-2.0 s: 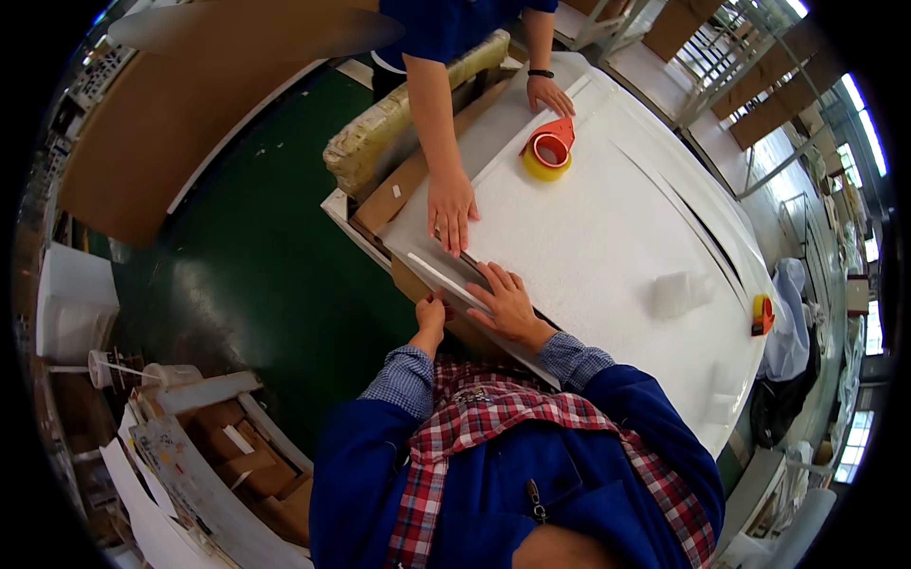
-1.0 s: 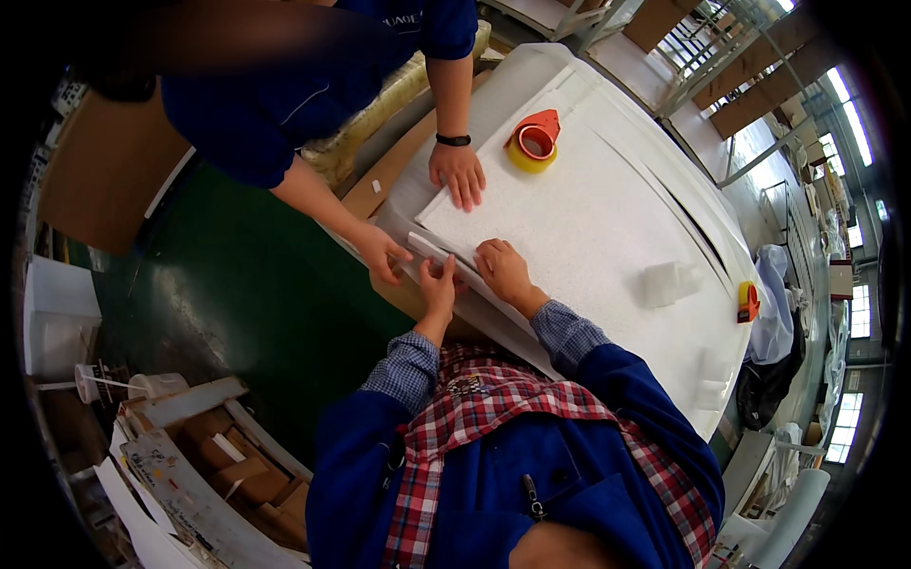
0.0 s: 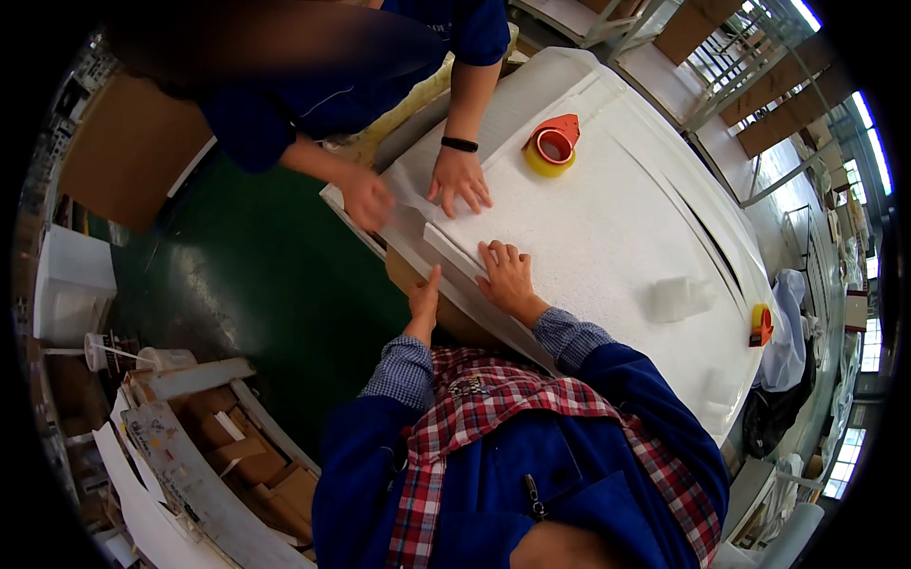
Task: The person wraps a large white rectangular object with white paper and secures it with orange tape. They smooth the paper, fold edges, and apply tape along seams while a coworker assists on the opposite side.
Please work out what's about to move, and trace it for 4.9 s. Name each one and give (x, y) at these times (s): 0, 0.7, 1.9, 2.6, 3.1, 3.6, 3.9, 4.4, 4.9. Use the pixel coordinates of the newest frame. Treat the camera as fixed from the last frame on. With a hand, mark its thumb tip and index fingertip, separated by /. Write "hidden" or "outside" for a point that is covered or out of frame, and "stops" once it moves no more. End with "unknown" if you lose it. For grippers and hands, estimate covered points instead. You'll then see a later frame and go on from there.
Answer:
left hand: (434, 269)/(426, 280) (431, 263)/(440, 264) (458, 231)/(460, 243) (520, 288)/(522, 264) (520, 287)/(520, 263) (511, 281)/(494, 253) (473, 286)/(457, 266) (475, 293)/(466, 276) (473, 297)/(466, 279)
right hand: (481, 280)/(483, 246) (476, 280)/(463, 251) (509, 319)/(510, 289) (520, 308)/(525, 291) (516, 316)/(531, 279) stops

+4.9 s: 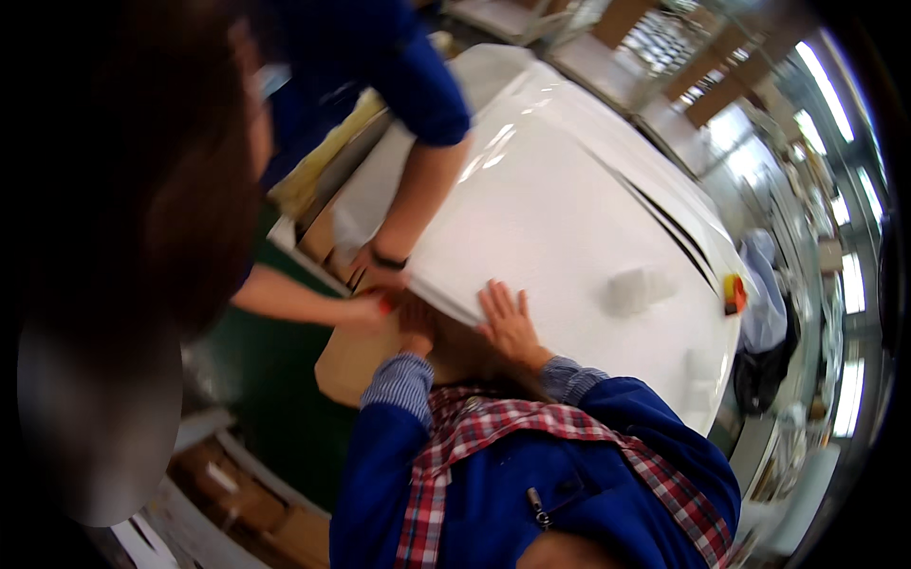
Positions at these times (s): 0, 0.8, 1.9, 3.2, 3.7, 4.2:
left hand: (433, 316)/(423, 299) (408, 314)/(406, 297) (519, 321)/(514, 289) (521, 323)/(516, 293) unknown
right hand: (480, 327)/(483, 292) (462, 325)/(468, 290) (527, 137)/(534, 125) (506, 144)/(516, 122) (508, 145)/(510, 122) (500, 123)/(507, 122)

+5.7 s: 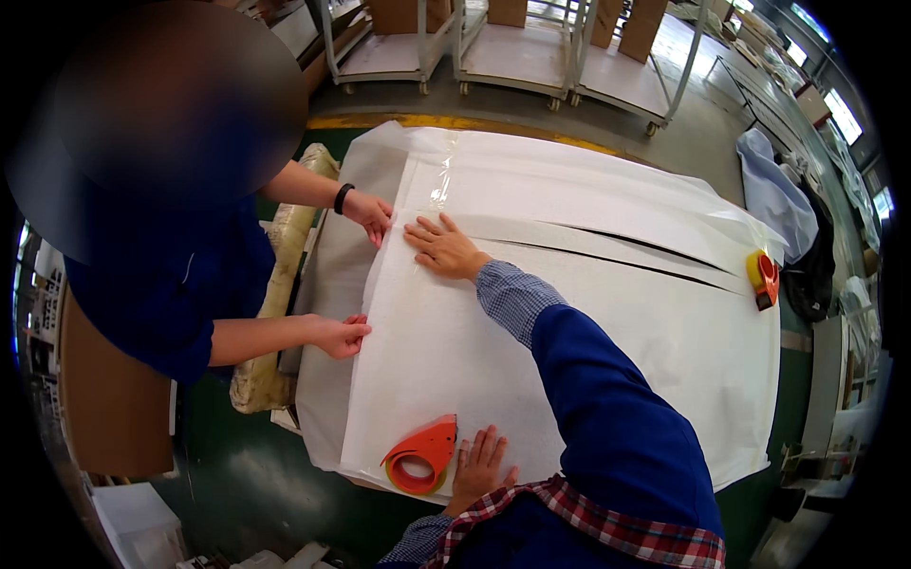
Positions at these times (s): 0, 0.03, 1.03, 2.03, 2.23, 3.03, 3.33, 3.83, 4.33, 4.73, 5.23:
white foam corner protector: (741, 426) (741, 426) (741, 426) (741, 426) (741, 426) (741, 426) (741, 426) (741, 426) (741, 426) (741, 426) (745, 463)
left hand: (514, 466)/(500, 439) (514, 466)/(500, 439) (515, 467)/(501, 439) (511, 465)/(498, 436) (509, 463)/(495, 435) (482, 447)/(473, 417) (475, 434)/(469, 405) (493, 450)/(490, 426) (592, 481)/(583, 475) (708, 457)/(708, 442) (747, 473)/(738, 459)
right hand: (418, 258)/(407, 234) (418, 257)/(406, 234) (417, 253)/(406, 240) (435, 222)/(449, 185) (495, 219)/(518, 191) (443, 377)/(462, 327) (569, 499)/(586, 478) (635, 509)/(668, 495) (666, 480)/(691, 460) (723, 467)/(743, 450) (748, 482)/(743, 461)

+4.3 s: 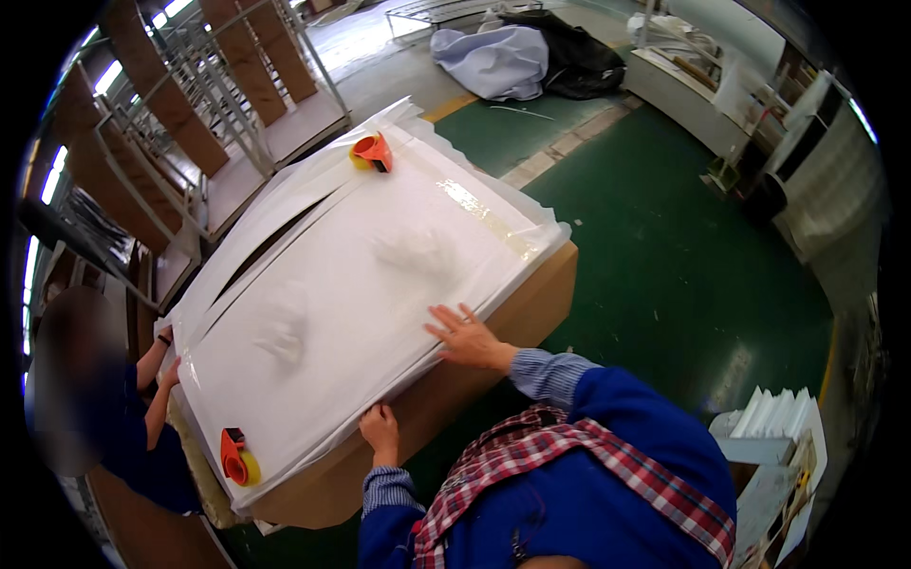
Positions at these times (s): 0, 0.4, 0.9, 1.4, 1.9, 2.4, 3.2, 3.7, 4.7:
white foam corner protector: (431, 259) (431, 259) (516, 256) (579, 252) (539, 248) (545, 247) (554, 249) (555, 239) (446, 232)
left hand: (389, 409)/(383, 411) (430, 307)/(408, 301) (520, 265)/(500, 267) (569, 271)/(568, 280) (546, 257)/(532, 263) (554, 257)/(532, 265) (570, 278)/(552, 279) (568, 267)/(556, 261) (538, 273)/(550, 263)
right hand: (441, 355)/(427, 323) (486, 290)/(481, 260) (550, 265)/(534, 257) (578, 237)/(566, 258) (539, 235)/(531, 252) (539, 235)/(545, 247) (546, 246)/(544, 256) (547, 232)/(547, 252) (452, 195)/(447, 195)

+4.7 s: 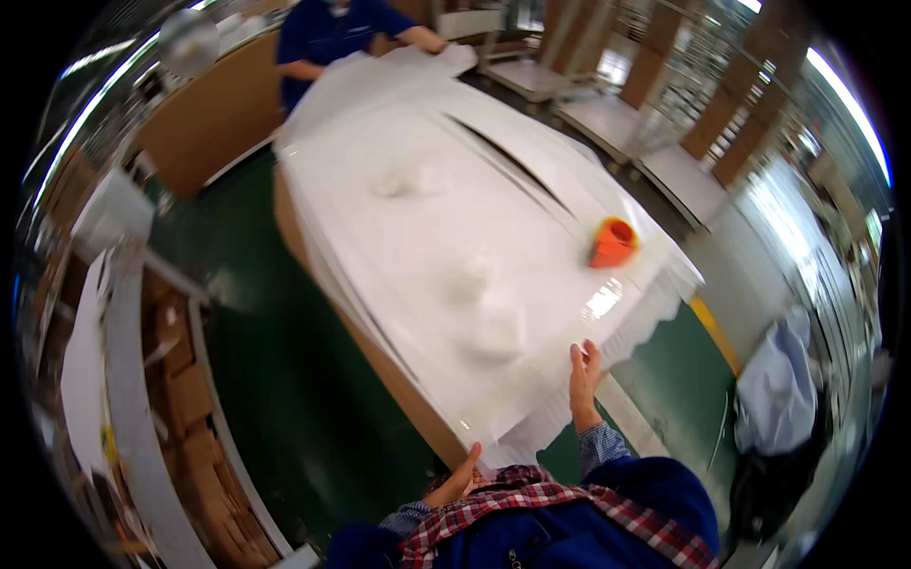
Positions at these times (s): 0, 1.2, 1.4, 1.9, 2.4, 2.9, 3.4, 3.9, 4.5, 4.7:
large brown cardboard sheet: (367, 356) (367, 356) (367, 356) (367, 356) (367, 356) (342, 367) (317, 377) (286, 385) (286, 360) (286, 360)
left hand: (471, 443)/(490, 459) (424, 481)/(423, 485) (434, 471)/(429, 480) (424, 482)/(421, 490) (440, 495)/(444, 487) (434, 507)/(437, 486) (431, 506)/(421, 504) (409, 533)/(400, 513) (418, 492)/(417, 480) (420, 481)/(420, 471)
right hand: (569, 347)/(578, 343) (665, 265)/(656, 264) (664, 262)/(657, 262) (679, 281)/(678, 280) (643, 235)/(640, 242) (652, 238)/(659, 251) (673, 256)/(674, 272) (654, 292)/(638, 297) (645, 296)/(630, 302) (630, 306)/(618, 307)

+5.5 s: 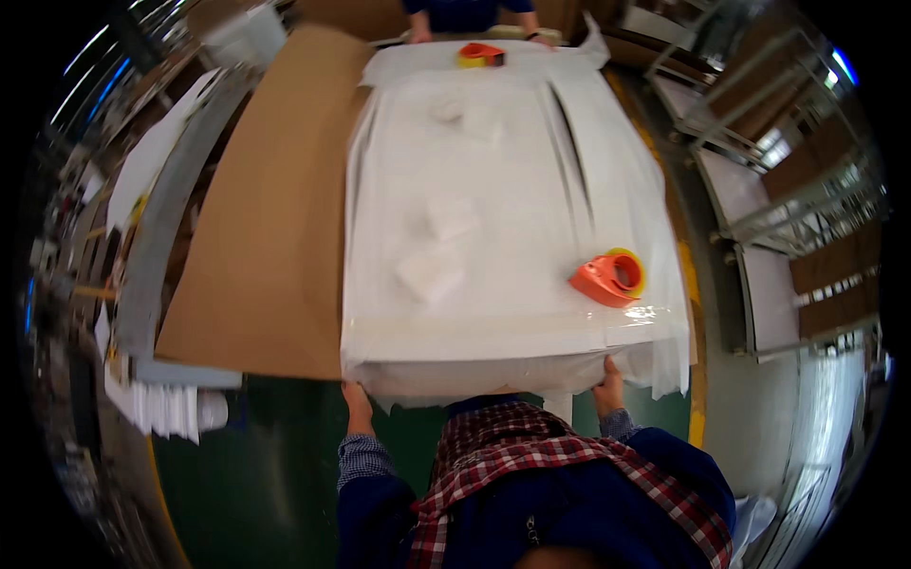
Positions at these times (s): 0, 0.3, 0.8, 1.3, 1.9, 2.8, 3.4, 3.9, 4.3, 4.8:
large panel wrapped in white sheet: (501, 192) (474, 199) (489, 233) (476, 263) stops
white foam corner protector: (430, 273) (430, 273) (430, 273) (430, 273) (390, 393) (361, 421) (373, 416) stops
left hand: (351, 380)/(352, 374) (354, 384)/(353, 381) (360, 429)/(363, 430) (350, 441)/(360, 453) (346, 393)/(385, 386) (352, 401)/(373, 393) (359, 409)/(376, 403) (369, 423)/(384, 410) (373, 433)/(387, 423) (363, 426)/(376, 411)
right hand: (603, 354)/(597, 349) (607, 354)/(600, 350) (618, 395)/(612, 391) (583, 412)/(590, 419) (405, 427)/(389, 359) (347, 445)/(346, 407) (366, 439)/(356, 412) (381, 438)/(370, 402) (394, 418)/(388, 388) (397, 427)/(389, 410)

